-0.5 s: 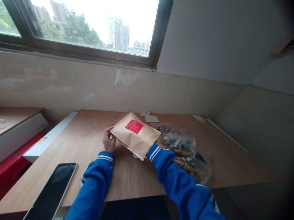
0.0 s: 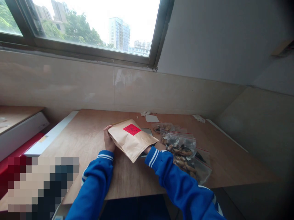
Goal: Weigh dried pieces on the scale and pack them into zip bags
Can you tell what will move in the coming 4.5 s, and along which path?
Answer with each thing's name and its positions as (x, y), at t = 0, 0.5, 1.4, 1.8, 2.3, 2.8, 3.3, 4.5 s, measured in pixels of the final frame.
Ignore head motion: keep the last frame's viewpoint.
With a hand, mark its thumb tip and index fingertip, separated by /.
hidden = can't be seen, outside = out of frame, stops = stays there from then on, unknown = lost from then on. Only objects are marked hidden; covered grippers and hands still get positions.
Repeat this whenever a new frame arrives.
kraft paper pouch with red label: (132, 138) (128, 132) (122, 122) (121, 118) (122, 120) (124, 123) (123, 122) (122, 119)
small bunch of dried slices: hidden hidden (144, 136) (142, 137) (145, 136) (140, 108) hidden hidden

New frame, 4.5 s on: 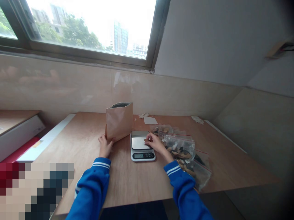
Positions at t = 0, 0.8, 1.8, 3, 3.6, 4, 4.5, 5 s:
kraft paper pouch with red label: (119, 122) (122, 128) (122, 123) stops
brown dried slice: (148, 140) (129, 111) hidden hidden hidden hidden hidden hidden
left hand: (114, 138)/(109, 135) (113, 142)/(113, 135) (114, 140)/(112, 137) (110, 146)/(109, 143) (111, 147)/(111, 145) (111, 152)/(109, 149) (114, 161)/(113, 158) (132, 162)/(133, 160)
right hand: (145, 142)/(147, 140) (126, 110)/(129, 114) (156, 147)/(151, 148) (166, 165)/(162, 168) (173, 163)/(168, 161) (187, 149)/(190, 148) (179, 150)/(183, 150) (166, 146)/(161, 140)

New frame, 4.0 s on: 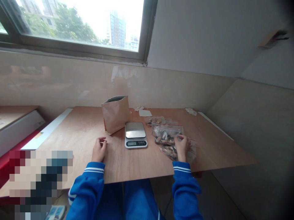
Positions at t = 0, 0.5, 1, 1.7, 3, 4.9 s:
clear zip bag: (168, 135) (164, 137) (157, 127) (114, 147) (126, 143) hidden
left hand: (106, 140)/(105, 138) (108, 147)/(108, 145) (122, 146)/(124, 145) (115, 144)/(120, 148) (117, 136)/(127, 135) unknown
right hand: (176, 136)/(179, 136) (170, 137)/(173, 138) (151, 131)/(148, 126) (117, 151)/(116, 147) (139, 139)/(137, 138) (111, 141)/(112, 139)

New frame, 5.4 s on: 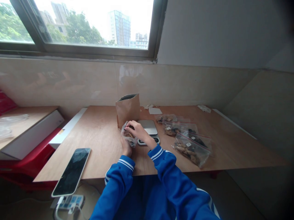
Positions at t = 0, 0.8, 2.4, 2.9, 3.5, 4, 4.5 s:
pinch of dried pieces: (128, 128) (130, 87) hidden hidden hidden hidden hidden
pinch of dried pieces: hidden hidden hidden (131, 134) (138, 97) (131, 95) hidden
right hand: (125, 127)/(126, 129) (125, 84)/(126, 86) (128, 140)/(129, 141) (130, 137)/(127, 136) (133, 94)/(133, 92) (128, 94)/(127, 96) (128, 98)/(125, 99)

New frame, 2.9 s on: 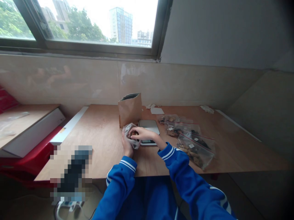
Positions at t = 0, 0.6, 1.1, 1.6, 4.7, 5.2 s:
pinch of dried pieces: (133, 134) (140, 96) (133, 95) hidden hidden hidden
right hand: (132, 138)/(129, 136) (136, 94)/(136, 92) (131, 94)/(129, 95) (131, 97)/(127, 99) (136, 150)/(134, 147) (135, 144)/(132, 143)

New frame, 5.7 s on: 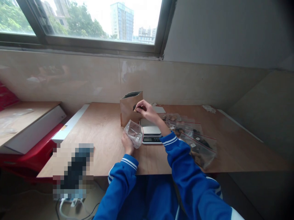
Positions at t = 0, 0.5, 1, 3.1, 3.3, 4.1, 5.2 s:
clear zip bag: hidden (133, 133) (133, 133) hidden (131, 136) (155, 139) (131, 138)
pinch of dried pieces: (139, 108) (134, 88) (137, 95) hidden hidden hidden hidden
right hand: (137, 109)/(137, 108) (135, 87)/(132, 85) (138, 96)/(135, 97) (143, 96)/(140, 97) (145, 113)/(142, 114) (164, 133)/(157, 133) (187, 135)/(182, 136)

